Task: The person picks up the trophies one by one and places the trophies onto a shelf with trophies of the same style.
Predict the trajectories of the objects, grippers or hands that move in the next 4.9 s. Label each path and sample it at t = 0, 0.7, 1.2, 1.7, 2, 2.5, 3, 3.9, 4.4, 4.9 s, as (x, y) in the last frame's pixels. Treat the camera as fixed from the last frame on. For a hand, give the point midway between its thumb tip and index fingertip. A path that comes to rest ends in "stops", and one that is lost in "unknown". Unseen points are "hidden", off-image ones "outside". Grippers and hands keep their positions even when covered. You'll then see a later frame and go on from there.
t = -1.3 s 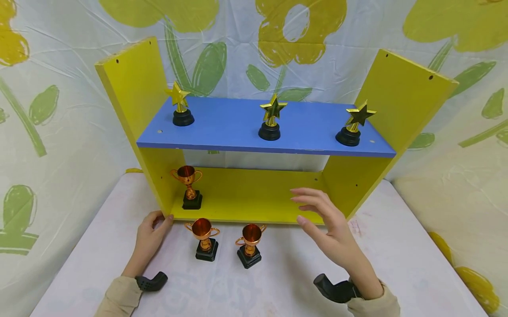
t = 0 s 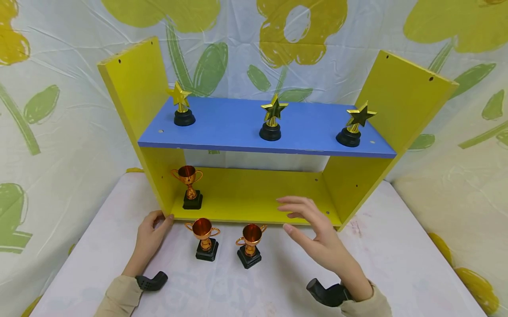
right hand: (290, 219) (285, 221) (282, 222) (275, 228) (275, 227) (271, 229) (268, 229) (260, 233) stops

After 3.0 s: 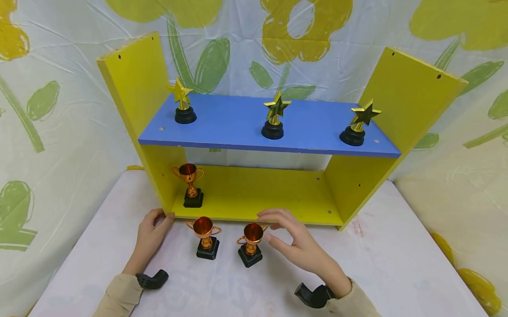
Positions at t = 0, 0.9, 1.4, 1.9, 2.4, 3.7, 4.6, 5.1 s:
bronze cup trophy with black base: (252, 244) (252, 244) (252, 244) (252, 244) (252, 244) (253, 241) (252, 235) (253, 229)
right hand: (270, 228) (261, 233) (260, 233) (260, 231) (258, 233) (261, 229) (261, 223) (262, 217)

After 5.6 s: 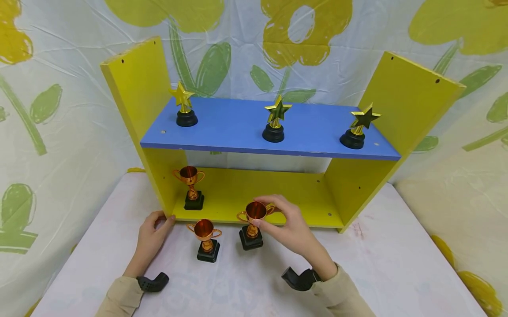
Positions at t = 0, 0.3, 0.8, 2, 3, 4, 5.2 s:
bronze cup trophy with black base: (253, 225) (253, 222) (254, 215) (256, 203) (258, 200) stops
right hand: (262, 212) (262, 208) (264, 200) (268, 188) (267, 186) (268, 183) (269, 182)

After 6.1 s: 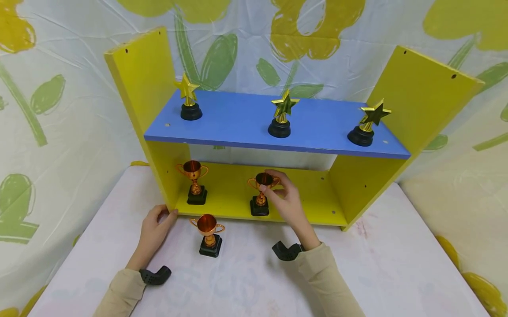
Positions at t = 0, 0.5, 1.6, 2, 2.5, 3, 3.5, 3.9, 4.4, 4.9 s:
right hand: (271, 180) (274, 178) (283, 172) (278, 177) (271, 183) (258, 191) (250, 195) (241, 201) (223, 214) (214, 223)

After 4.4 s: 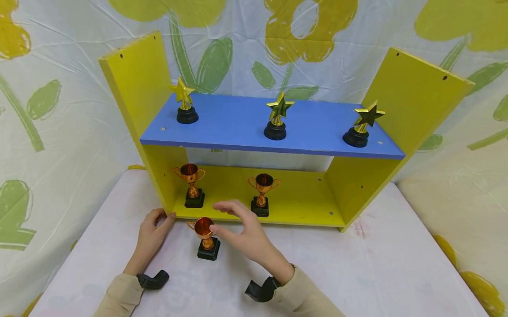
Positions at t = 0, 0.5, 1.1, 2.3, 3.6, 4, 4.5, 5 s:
bronze cup trophy with black base: (206, 239) (206, 239) (206, 238) (211, 235) (216, 232) (217, 232) stops
right hand: (220, 217) (211, 226) (211, 227) (216, 223) (221, 219) (223, 218) (225, 216) (226, 215)

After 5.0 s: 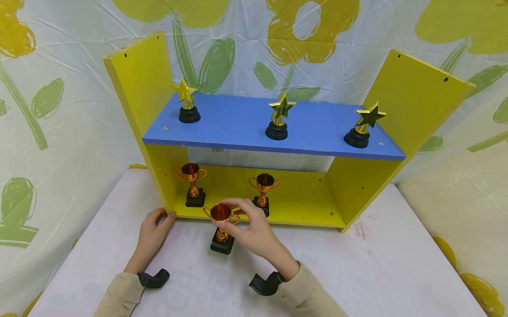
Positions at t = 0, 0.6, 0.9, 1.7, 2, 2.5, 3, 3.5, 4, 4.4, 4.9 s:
bronze cup trophy with black base: (221, 229) (220, 233) (221, 231) (225, 228) (224, 229) (222, 233) (225, 230) (231, 224) (238, 219) (247, 213) (260, 206)
right hand: (227, 214) (224, 219) (225, 217) (229, 213) (229, 214) (226, 218) (230, 214) (237, 208) (247, 201) (256, 195) (271, 188)

